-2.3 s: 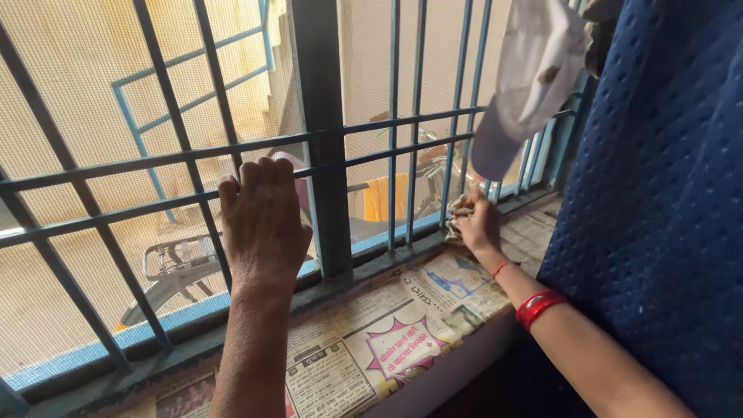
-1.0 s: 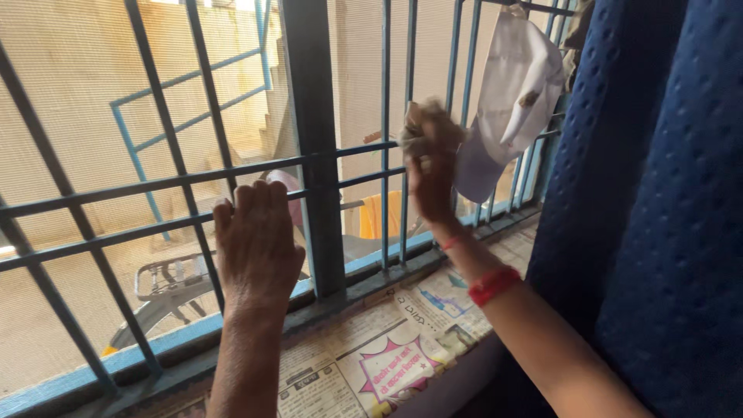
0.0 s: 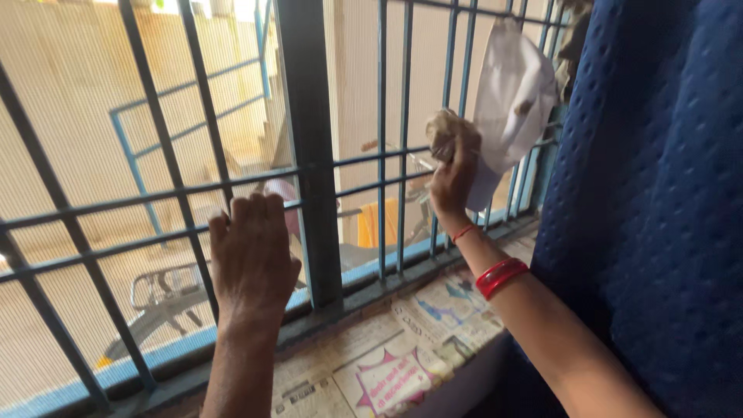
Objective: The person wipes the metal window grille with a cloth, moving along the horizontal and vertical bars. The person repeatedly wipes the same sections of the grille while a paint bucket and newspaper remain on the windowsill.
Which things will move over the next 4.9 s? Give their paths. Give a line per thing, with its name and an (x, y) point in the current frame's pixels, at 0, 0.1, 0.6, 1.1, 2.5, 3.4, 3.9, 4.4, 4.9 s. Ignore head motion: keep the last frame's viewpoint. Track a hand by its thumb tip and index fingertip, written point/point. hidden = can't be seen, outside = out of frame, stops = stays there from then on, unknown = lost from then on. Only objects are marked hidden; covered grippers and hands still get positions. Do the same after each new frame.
crumpled grey-beige cloth: (445, 132) (452, 103) (438, 54) (449, 37) (449, 52) (465, 110) (467, 84) (468, 42) (470, 97)
left hand: (276, 249)/(274, 212) (275, 250)/(271, 208) (275, 254)/(270, 213) (257, 153)/(204, 110) (225, 115)/(171, 110) (226, 123)/(167, 108) (234, 136)/(170, 106) stops
right hand: (454, 144)/(446, 111) (459, 119)/(458, 88) (441, 72)/(438, 50) (459, 43)/(449, 25) (450, 48)/(446, 57) (463, 108)/(463, 99) (469, 78)/(472, 74) (475, 40)/(465, 37) (470, 94)/(462, 90)

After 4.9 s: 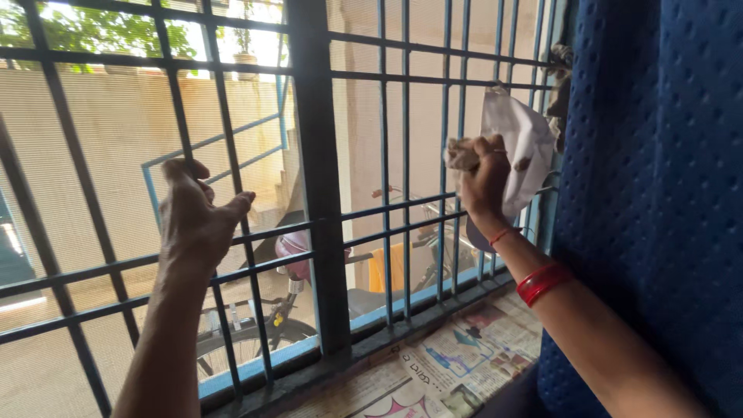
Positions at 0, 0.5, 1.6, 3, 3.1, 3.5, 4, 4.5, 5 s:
crumpled grey-beige cloth: (462, 154) (401, 141) (403, 142) (385, 152) (374, 115) (345, 161) (351, 119) (350, 136) (356, 183)
right hand: (463, 152)/(455, 148) (393, 140)/(393, 134) (406, 138)/(398, 131) (382, 141)/(382, 134) (368, 109)/(367, 104) (349, 178)/(343, 154) (345, 127)/(340, 100) (343, 142)/(342, 125) (350, 186)/(355, 174)

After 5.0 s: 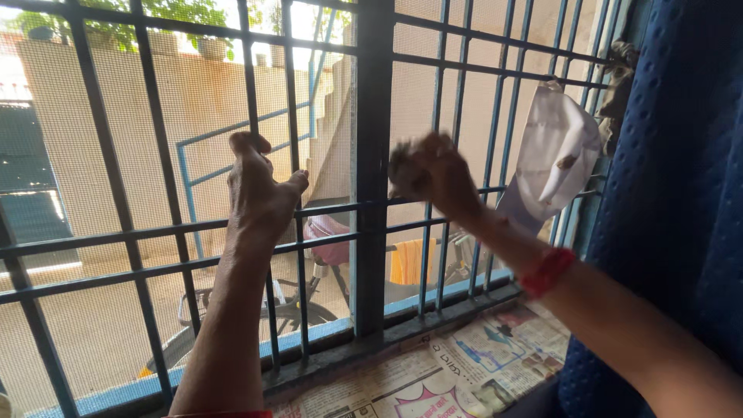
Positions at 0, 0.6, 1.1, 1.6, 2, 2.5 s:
crumpled grey-beige cloth: (406, 170) (403, 165) (404, 167) (434, 120) (436, 153) (438, 175)
right hand: (400, 172)/(406, 161) (394, 167)/(406, 153) (403, 168)/(407, 153) (433, 112)/(444, 96) (420, 153)/(442, 140) (444, 164)/(441, 164)

